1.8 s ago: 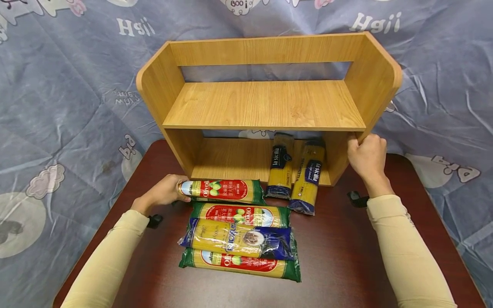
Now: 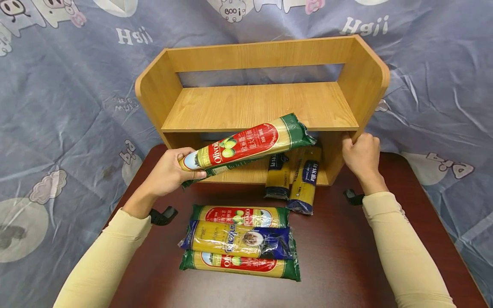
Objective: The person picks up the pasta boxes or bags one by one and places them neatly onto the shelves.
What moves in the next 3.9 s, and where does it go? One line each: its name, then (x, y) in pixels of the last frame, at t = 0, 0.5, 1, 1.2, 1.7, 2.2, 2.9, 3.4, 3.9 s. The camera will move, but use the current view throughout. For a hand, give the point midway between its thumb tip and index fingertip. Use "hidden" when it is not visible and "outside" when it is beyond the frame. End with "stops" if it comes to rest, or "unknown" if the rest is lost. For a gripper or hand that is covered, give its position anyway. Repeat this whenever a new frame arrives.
green and red Olivoila spaghetti bag: (243, 147) (250, 108) (262, 97) (267, 95) (292, 98) (305, 97) (317, 103) (318, 107) (316, 107)
left hand: (210, 169) (227, 141) (247, 119) (255, 112) (281, 115) (297, 114) (324, 113) (323, 113) (320, 109)

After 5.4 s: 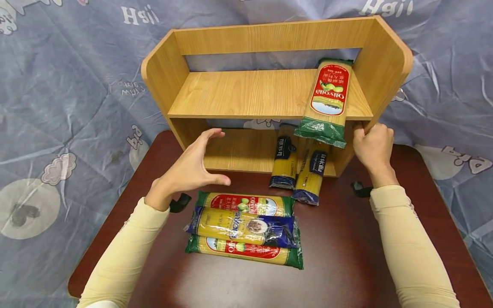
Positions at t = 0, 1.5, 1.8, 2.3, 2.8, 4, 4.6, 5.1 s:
blue and yellow spaghetti bag: (243, 228) (244, 229) (244, 229) (243, 229) (243, 228) (229, 199) (215, 167) (213, 154)
left hand: (232, 155) (227, 233) (227, 232) (227, 231) (226, 230) (208, 211) (200, 189) (205, 172)

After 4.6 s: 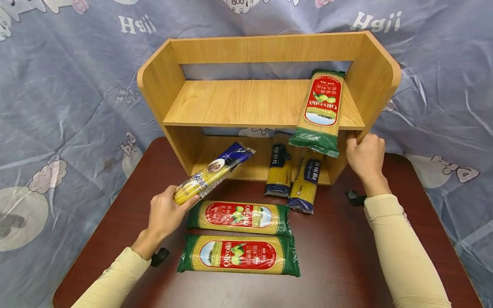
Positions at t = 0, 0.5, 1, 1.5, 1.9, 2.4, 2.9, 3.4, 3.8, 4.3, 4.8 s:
blue and yellow spaghetti bag: (210, 175) (208, 161) (215, 157) (222, 154) (224, 156) (223, 157) (224, 157) (225, 160) stops
left hand: (195, 196) (199, 179) (212, 170) (220, 165) (222, 166) (221, 169) (222, 170) (222, 173) (216, 173) (216, 173) (205, 170)

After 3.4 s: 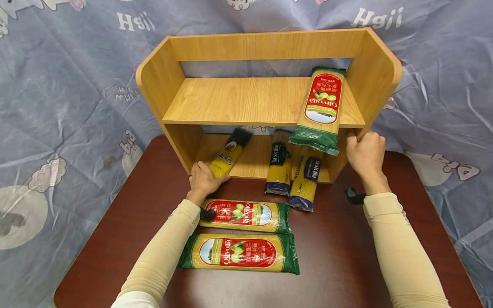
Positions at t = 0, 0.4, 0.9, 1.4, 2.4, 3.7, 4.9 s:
left hand: (222, 172) (216, 171) (216, 171) (205, 168) (225, 220) (217, 216) (223, 225)

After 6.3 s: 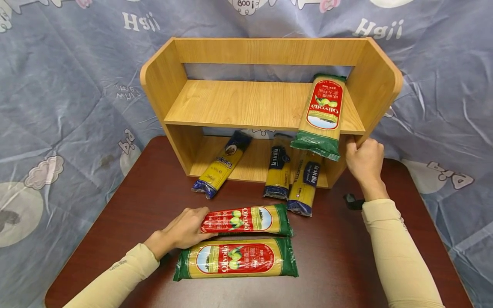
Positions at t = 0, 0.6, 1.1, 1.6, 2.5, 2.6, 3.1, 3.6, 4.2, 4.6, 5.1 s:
green and red Olivoila spaghetti bag: (236, 220) (237, 208) (232, 195) (213, 171) (216, 108) (219, 104) (232, 98) (246, 94) (253, 95) (257, 98) (260, 100)
left hand: (219, 228) (215, 218) (207, 214) (193, 195) (204, 131) (206, 126) (223, 114) (239, 106) (251, 104) (254, 101) (259, 102)

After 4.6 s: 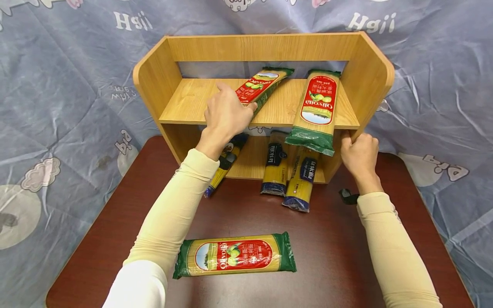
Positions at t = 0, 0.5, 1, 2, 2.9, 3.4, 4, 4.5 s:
left hand: (249, 98) (254, 100) (256, 109) (236, 106) (206, 145) (209, 184) (213, 232) (214, 256)

